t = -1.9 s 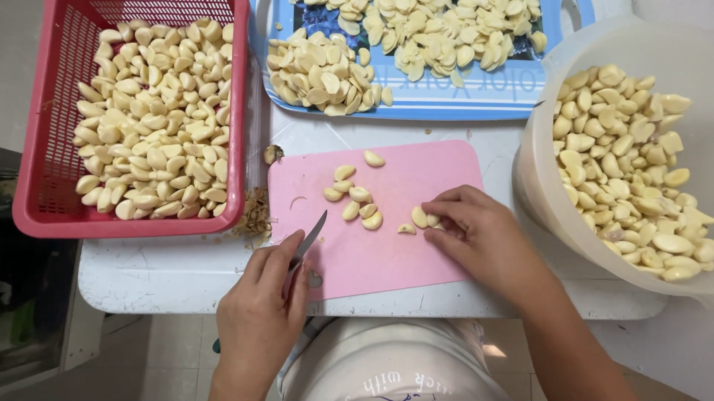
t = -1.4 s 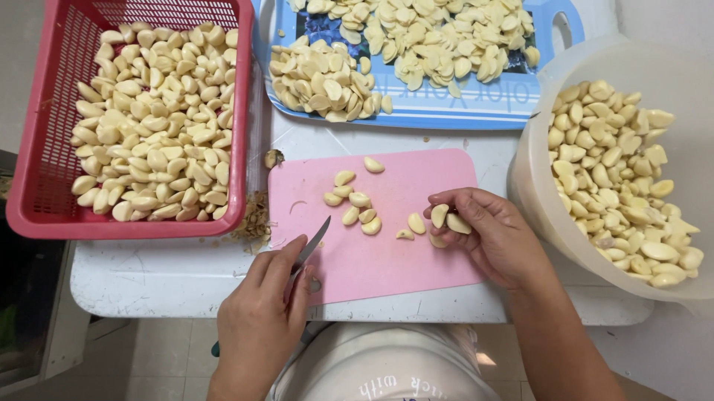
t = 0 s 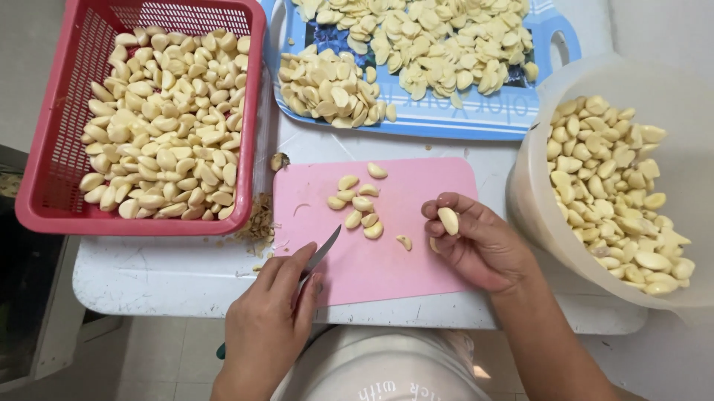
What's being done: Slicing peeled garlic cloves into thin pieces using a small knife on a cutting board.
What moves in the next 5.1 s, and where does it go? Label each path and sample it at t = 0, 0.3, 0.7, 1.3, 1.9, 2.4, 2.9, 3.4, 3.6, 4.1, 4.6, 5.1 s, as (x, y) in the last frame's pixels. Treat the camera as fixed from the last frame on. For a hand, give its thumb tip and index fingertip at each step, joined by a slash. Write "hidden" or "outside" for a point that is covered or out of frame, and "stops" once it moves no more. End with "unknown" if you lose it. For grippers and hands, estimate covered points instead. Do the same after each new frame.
small knife with dark green handle: (307, 268) (304, 267) (314, 264) (334, 261) (366, 240) (362, 244) (332, 245) (277, 237) (279, 235) (380, 243) stops
slender peeled garlic clove: (448, 221) (474, 206) (463, 242) hidden hidden hidden (425, 203) (429, 232) (426, 236) (419, 243) (411, 249) (414, 253)
stubby peeled garlic clove: hidden (439, 240) (440, 236) (416, 208) (378, 243) (363, 254) (387, 195) stops
tiny garlic piece: (404, 242) (404, 242) (404, 242) (404, 242) (404, 242) (404, 242) (404, 242) (406, 233) (401, 238) (399, 241) (386, 249) (385, 253)
left hand: (314, 279)/(313, 247) (311, 276)/(307, 245) (321, 275)/(320, 243) (338, 271)/(338, 240) (366, 255)/(361, 213) (360, 262)/(359, 222) (331, 256)/(329, 225) (260, 251)/(276, 222) (286, 253)/(275, 218) (379, 259)/(380, 218) (378, 258)/(373, 217) (379, 262)/(376, 224)
right hand: (454, 221)/(442, 203) (464, 208)/(456, 199) (440, 245)/(437, 224) (425, 209)/(417, 196) (387, 239)/(370, 223) (370, 250)/(352, 234) (390, 203)/(385, 185) (406, 238)/(403, 225) (405, 240)/(400, 238) (412, 242)/(404, 230) (391, 260)/(388, 243) (388, 263)/(389, 252)

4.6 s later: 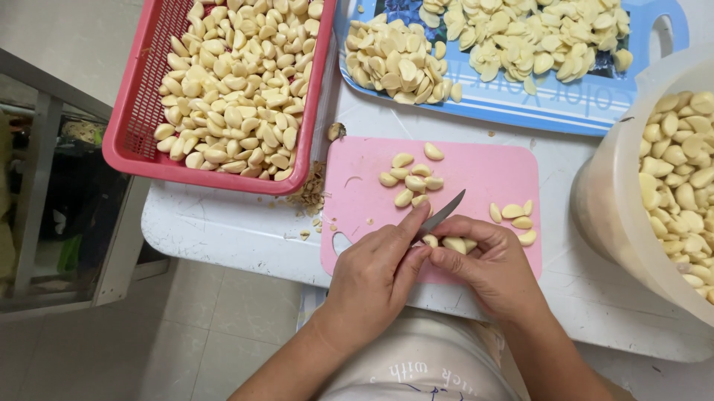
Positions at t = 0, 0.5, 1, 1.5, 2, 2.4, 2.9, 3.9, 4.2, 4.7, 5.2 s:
small knife with dark green handle: (424, 229) (428, 233) (424, 247) (307, 205) (303, 213) (326, 226) (336, 233) (358, 241) (338, 229) (335, 230) (331, 232)
handful of small garlic cloves: (517, 219) (517, 219) (517, 219) (517, 219) (501, 217) (493, 219) (481, 222) (488, 204) (482, 206) (473, 189) (461, 150)
slender peeled garlic clove: (455, 245) (458, 250) (454, 250) (349, 173) hidden hidden hidden hidden hidden hidden hidden
tiny garlic piece: (430, 241) (429, 245) (421, 253) (329, 145) hidden hidden hidden hidden hidden hidden hidden
left hand: (422, 250)/(424, 206) (424, 253)/(425, 214) (416, 259)/(428, 217) (301, 218)/(306, 191) (302, 227)/(304, 195) (328, 239)/(329, 208) (337, 244)/(341, 212) (346, 264)/(361, 225) (322, 253)/(341, 212) (321, 252)/(337, 213) (317, 255)/(329, 215)
right hand: (432, 253)/(431, 235) (430, 256)/(431, 244) (424, 256)/(425, 245) (340, 147)/(325, 131) (503, 221)/(494, 199) (497, 224)/(498, 213) (474, 224)/(479, 217) (510, 193)/(478, 173) (497, 220)/(476, 175) (468, 187)/(473, 162) (467, 151)/(468, 125)

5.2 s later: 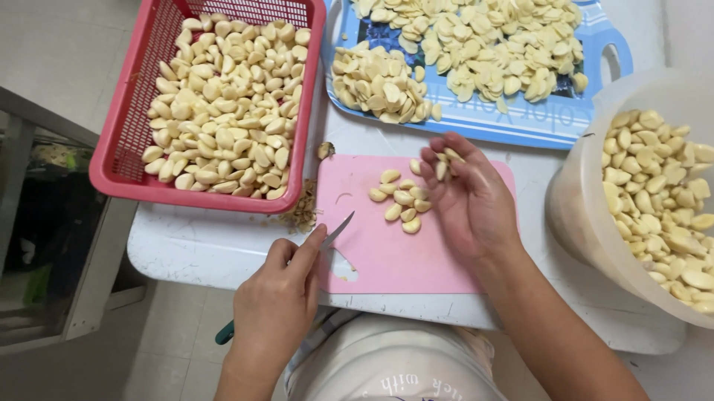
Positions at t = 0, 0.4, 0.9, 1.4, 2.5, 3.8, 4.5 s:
small knife with dark green handle: (324, 246) (305, 250) (349, 248) (355, 246) (417, 248) (400, 232) (402, 251)
small pile of peeled garlic cloves: (400, 196) (400, 196) (445, 198) (487, 201) (477, 198) stops
plump peeled garlic clove: hidden hidden hidden hidden (452, 242) (434, 238) (417, 227)
left hand: (310, 269)/(321, 229) (304, 270)/(303, 231) (332, 285)/(346, 234) (347, 279)/(357, 222) (414, 270)/(419, 232) (400, 250)/(406, 211) (380, 308)/(394, 258)
right hand: (450, 163)/(449, 140) (299, 104)/(276, 98) (394, 205)/(394, 202) (513, 176)/(484, 164) (464, 247)/(456, 229) (445, 244)/(438, 228) (420, 235)/(424, 224)

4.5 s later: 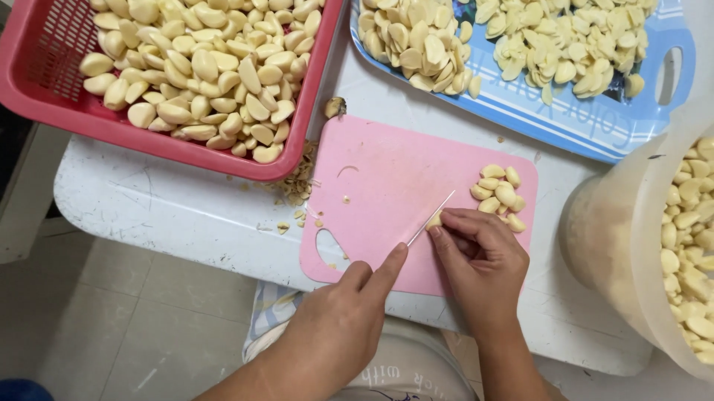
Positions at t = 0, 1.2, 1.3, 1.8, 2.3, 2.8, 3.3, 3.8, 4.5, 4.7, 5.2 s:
left hand: (373, 301)/(399, 250) (360, 323)/(396, 260) (359, 322)/(396, 259) (365, 315)/(398, 255) (362, 318)/(400, 258) (359, 321)/(397, 259) (375, 302)/(407, 244) (375, 309)/(401, 252) (363, 318)/(400, 260) (367, 315)/(402, 254) (373, 306)/(409, 244)

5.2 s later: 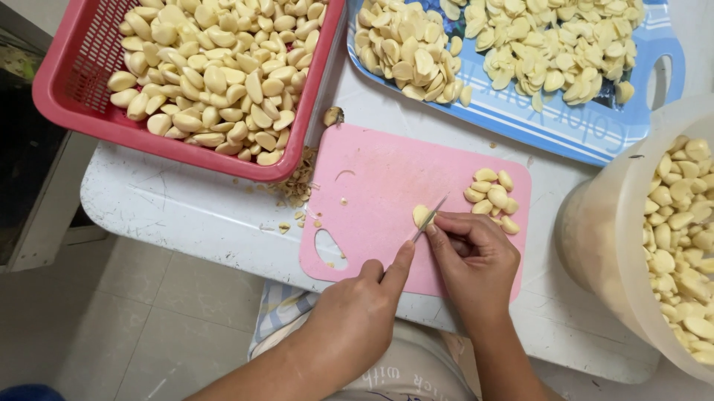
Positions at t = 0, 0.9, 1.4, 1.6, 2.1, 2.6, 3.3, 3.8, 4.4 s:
small knife with dark green handle: (413, 239) (403, 257) (410, 249) (413, 244) (404, 249) (402, 259) (413, 244) (407, 249) (389, 229)
left hand: (371, 306)/(405, 245) (358, 324)/(392, 264) (365, 315)/(400, 256) (369, 310)/(404, 249) (370, 311)/(394, 254) (365, 323)/(391, 265) (369, 311)/(404, 250) (365, 314)/(396, 257) (354, 279)/(397, 228)

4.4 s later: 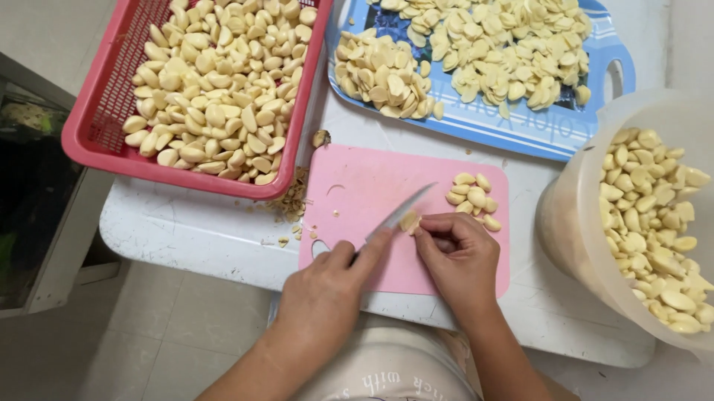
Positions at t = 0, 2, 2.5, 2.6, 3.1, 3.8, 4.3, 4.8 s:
small knife with dark green handle: (377, 233) (370, 212) (370, 212) (370, 212) (370, 212) (366, 233) (385, 269) (394, 268)
plump peeled garlic clove: (409, 222) (409, 217) (412, 210) (410, 213) (438, 212) (410, 221) stops

